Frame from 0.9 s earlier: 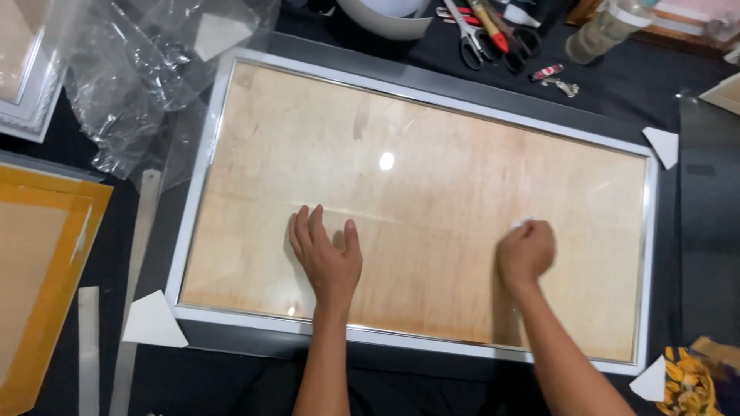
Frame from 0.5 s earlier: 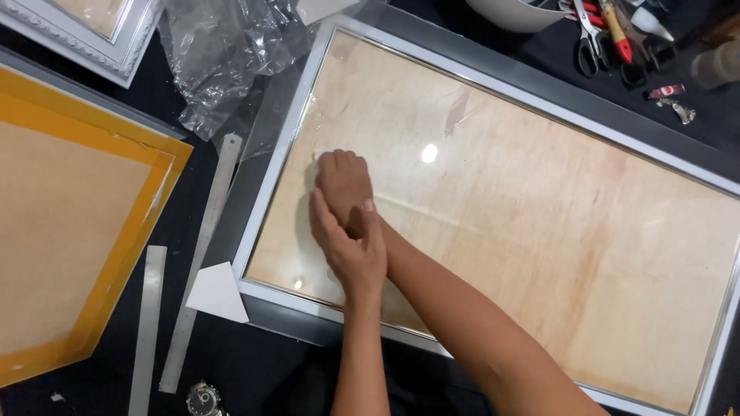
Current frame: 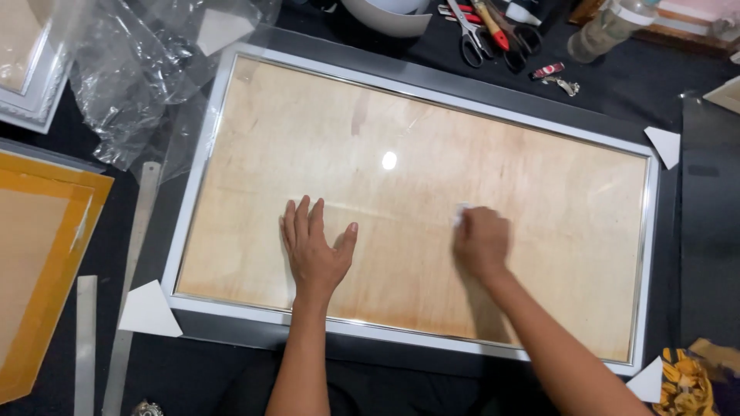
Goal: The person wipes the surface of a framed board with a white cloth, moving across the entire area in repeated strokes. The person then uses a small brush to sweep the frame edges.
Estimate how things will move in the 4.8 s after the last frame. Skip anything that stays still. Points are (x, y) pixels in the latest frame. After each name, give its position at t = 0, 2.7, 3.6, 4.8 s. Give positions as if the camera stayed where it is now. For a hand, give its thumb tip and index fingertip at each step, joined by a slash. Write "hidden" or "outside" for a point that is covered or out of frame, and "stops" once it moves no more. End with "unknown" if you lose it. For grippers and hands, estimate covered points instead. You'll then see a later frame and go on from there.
white wiping cloth: (461, 215) hidden hidden (417, 101)
left hand: (356, 226)/(322, 203) (210, 210)/(203, 193) (330, 201)/(300, 186) (293, 210)/(281, 192)

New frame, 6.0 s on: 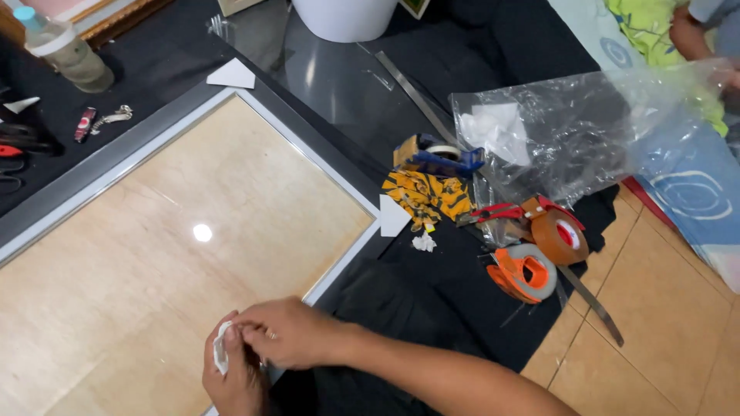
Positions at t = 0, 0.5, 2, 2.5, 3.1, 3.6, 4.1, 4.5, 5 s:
white wiping cloth: (222, 347) (239, 367) (458, 244) (465, 247) (459, 247) (447, 237) (425, 237) stops
flat paintbrush with red-tipped wooden handle: hidden hidden hidden hidden (505, 226) (553, 208) (396, 213) (275, 318) (225, 362)
red dispenser with brown packing tape: (557, 232) (557, 232) (554, 235) (552, 236) (556, 225) (546, 252) stops
left hand: (226, 329)/(229, 314) (244, 353)/(258, 344) (455, 258)/(453, 254) (460, 261)/(457, 254) (455, 262)/(453, 255) (463, 264)/(438, 233) (357, 368)/(338, 339) (293, 411)/(283, 388) outside
right hand: (251, 325)/(246, 331) (487, 235)/(481, 238) (502, 231)/(514, 226) (504, 240)/(509, 222) (521, 237)/(521, 217) (580, 234)/(564, 190) (398, 224)/(389, 203) (272, 317)/(280, 311) (220, 378)/(233, 370)

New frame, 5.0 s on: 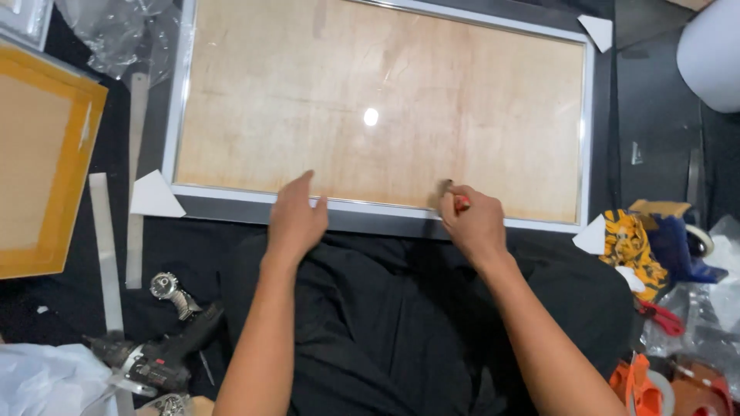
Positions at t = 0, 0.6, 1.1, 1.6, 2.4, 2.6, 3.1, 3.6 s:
flat paintbrush with red-tipped wooden handle: (454, 198) (266, 189) (175, 149) (186, 110) (193, 80) (195, 112) (205, 25) outside
left hand: (318, 198)/(307, 174) (213, 203)/(175, 194) (218, 203)/(168, 193) (224, 209)/(167, 194) (141, 146)/(130, 152) (156, 134)/(147, 140) (175, 109)/(175, 116) (164, 104)/(180, 108)
right hand: (446, 202)/(445, 207) (266, 190)/(267, 189) (173, 155)/(173, 154) (182, 122)/(181, 117) (196, 80)/(192, 77) (192, 91)/(189, 91) (206, 14)/(205, 18) outside

